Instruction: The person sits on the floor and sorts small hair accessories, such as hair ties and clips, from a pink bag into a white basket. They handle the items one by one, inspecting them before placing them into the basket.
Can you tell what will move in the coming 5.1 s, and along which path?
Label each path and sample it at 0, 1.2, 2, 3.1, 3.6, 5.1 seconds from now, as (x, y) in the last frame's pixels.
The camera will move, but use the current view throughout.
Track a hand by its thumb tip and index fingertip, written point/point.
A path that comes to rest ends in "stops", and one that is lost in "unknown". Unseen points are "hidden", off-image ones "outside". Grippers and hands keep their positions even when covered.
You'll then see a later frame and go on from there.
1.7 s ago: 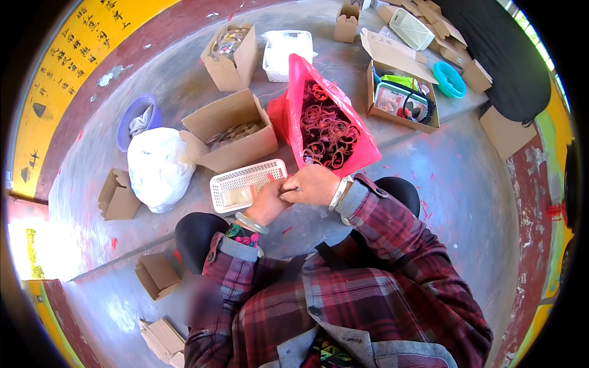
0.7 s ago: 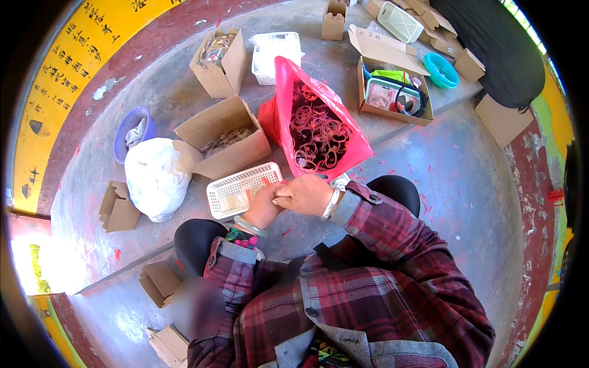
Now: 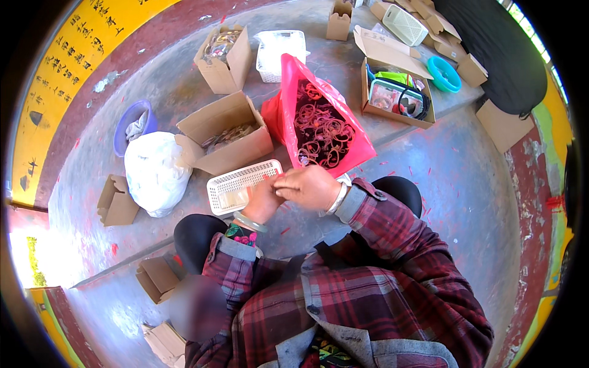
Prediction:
small clear plastic pouch with red strip: (279, 178) (272, 178) (279, 177) (281, 178) (282, 179) (260, 164)
left hand: (289, 193)/(291, 183) (282, 188)/(281, 187) (290, 188)/(288, 188) (290, 189)/(288, 187) (290, 188)/(288, 187) (277, 173)/(280, 169)
right hand: (282, 191)/(278, 185) (310, 121)/(320, 116) (309, 130)/(308, 132) (342, 135)/(337, 130) (326, 114)/(321, 107) (288, 168)/(286, 167)

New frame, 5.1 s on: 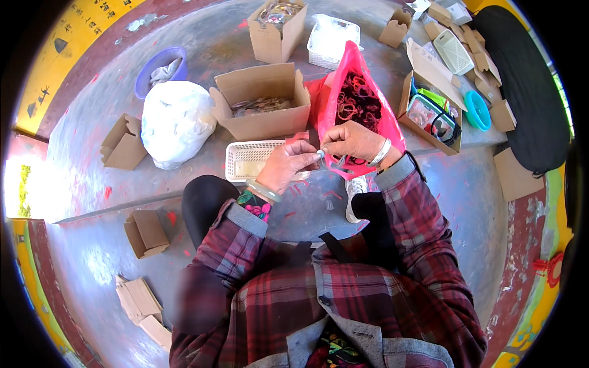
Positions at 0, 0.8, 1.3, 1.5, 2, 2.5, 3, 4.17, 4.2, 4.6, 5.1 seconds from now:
small clear plastic pouch with red strip: (298, 142) (290, 137) (304, 144) (304, 146) (310, 153) (311, 159) (311, 164) (305, 151) (303, 152) (303, 147) (303, 147)
gray hair tie with bead: (329, 158) (319, 145) (333, 147) (325, 161) (324, 169) (324, 173) (323, 182) hidden hidden hidden (321, 142)
left hand: (314, 155)/(317, 152) (307, 147)/(311, 144) (318, 160)/(318, 159) (319, 162)/(320, 158) (319, 170)/(322, 155) (315, 173)/(317, 163) (312, 178)/(314, 165) (310, 151)/(312, 149) (310, 150)/(310, 150) (302, 146)/(308, 145) (302, 146)/(304, 141)
right hand: (326, 153)/(324, 152) (323, 148)/(316, 142) (336, 145)/(329, 142) (331, 159)/(322, 157) (329, 170)/(322, 171) (330, 175)/(322, 177) (329, 185)/(319, 189) (320, 178)/(316, 177) (319, 177)/(316, 176) (319, 175)/(316, 174) (321, 143)/(317, 138)

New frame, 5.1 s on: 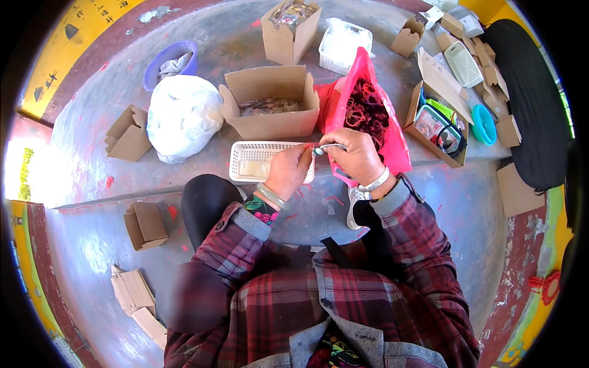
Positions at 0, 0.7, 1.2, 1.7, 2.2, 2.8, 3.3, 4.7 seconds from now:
small clear plastic pouch with red strip: (309, 151) (316, 156) (315, 156) (319, 156) (320, 160) (317, 159) (316, 156) (320, 163)
gray hair tie with bead: (328, 147) (327, 157) (321, 150) (324, 155) (325, 158) (325, 145) (323, 143) (323, 167)
left hand: (309, 150)/(311, 146) (315, 159)/(318, 156) (309, 153)/(316, 155) (312, 156)/(315, 153) (314, 160)/(318, 156) (313, 152)/(323, 152) (310, 148)/(324, 146) (317, 152)/(328, 150)
right hand: (328, 149)/(324, 143) (331, 155)/(325, 149) (331, 151)/(324, 139) (335, 150)/(331, 149) (335, 157)/(334, 157) (339, 146)/(328, 137) (341, 148)/(329, 146) (332, 171)/(325, 167)

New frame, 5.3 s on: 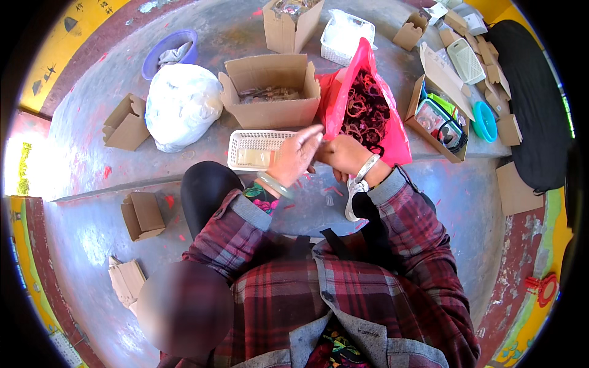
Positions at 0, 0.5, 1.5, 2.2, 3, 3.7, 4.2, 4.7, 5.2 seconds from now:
small clear plastic pouch with red strip: (318, 150) (301, 115) (301, 124) (302, 127) (282, 113) (331, 110) (322, 131) (320, 135) (318, 134)
gray hair tie with bead: (314, 137) (305, 119) (305, 128) (303, 128) (282, 113) (332, 109) (323, 132) (321, 138) (320, 142)
left hand: (318, 139)/(322, 137) (284, 112)/(296, 96) (294, 117)/(308, 111) (285, 117)/(298, 113) (268, 114)/(279, 109) (314, 135)/(319, 141) (315, 132)/(321, 130) (310, 131)/(319, 131) (310, 131)/(318, 128)
right hand: (317, 156)/(318, 166) (321, 124)/(302, 126) (320, 147)/(303, 124) (321, 147)/(301, 125) (320, 138)/(320, 117) (342, 110)/(341, 108) (328, 131)/(325, 128) (332, 126)/(328, 125) (327, 126)/(323, 128)

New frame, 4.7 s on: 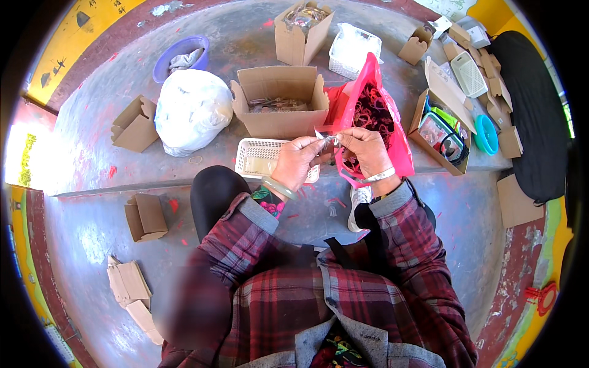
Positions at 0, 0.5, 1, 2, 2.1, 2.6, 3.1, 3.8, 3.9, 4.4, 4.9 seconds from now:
small clear plastic pouch with red strip: (328, 145) (326, 145) (324, 148) (322, 153) (318, 158) (321, 158) (321, 163) (317, 170) stops
gray hair tie with bead: (329, 149) (327, 152) (326, 154) (323, 158) (319, 166) (323, 167) (321, 170) hidden hidden hidden hidden
left hand: (318, 142)/(327, 142) (319, 141)/(326, 139) (317, 141)/(325, 138) (317, 143)/(325, 143) (319, 147)/(326, 146) (321, 148)/(330, 147) (321, 151)/(328, 152) (311, 167)/(318, 164) stops
right hand: (339, 138)/(336, 136) (335, 137)/(331, 139) (332, 138)/(329, 137) (339, 138)/(337, 132) (331, 148)/(326, 141) (333, 149)/(330, 141) (332, 157)/(330, 142) (325, 169)/(325, 168) stops

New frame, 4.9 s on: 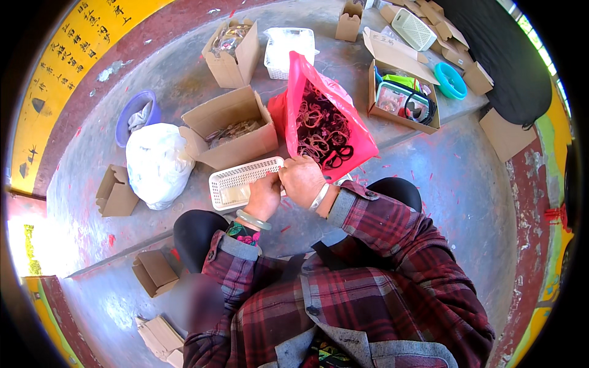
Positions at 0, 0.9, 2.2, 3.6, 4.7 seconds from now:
left hand: (276, 182)/(281, 178) (276, 172)/(280, 169) (279, 176)/(282, 170) (267, 164)/(276, 163) (269, 165)/(279, 165)
right hand: (285, 180)/(288, 178) (282, 176)/(283, 173) (286, 174)/(287, 172) (425, 182)/(424, 180) (448, 208)/(443, 211)

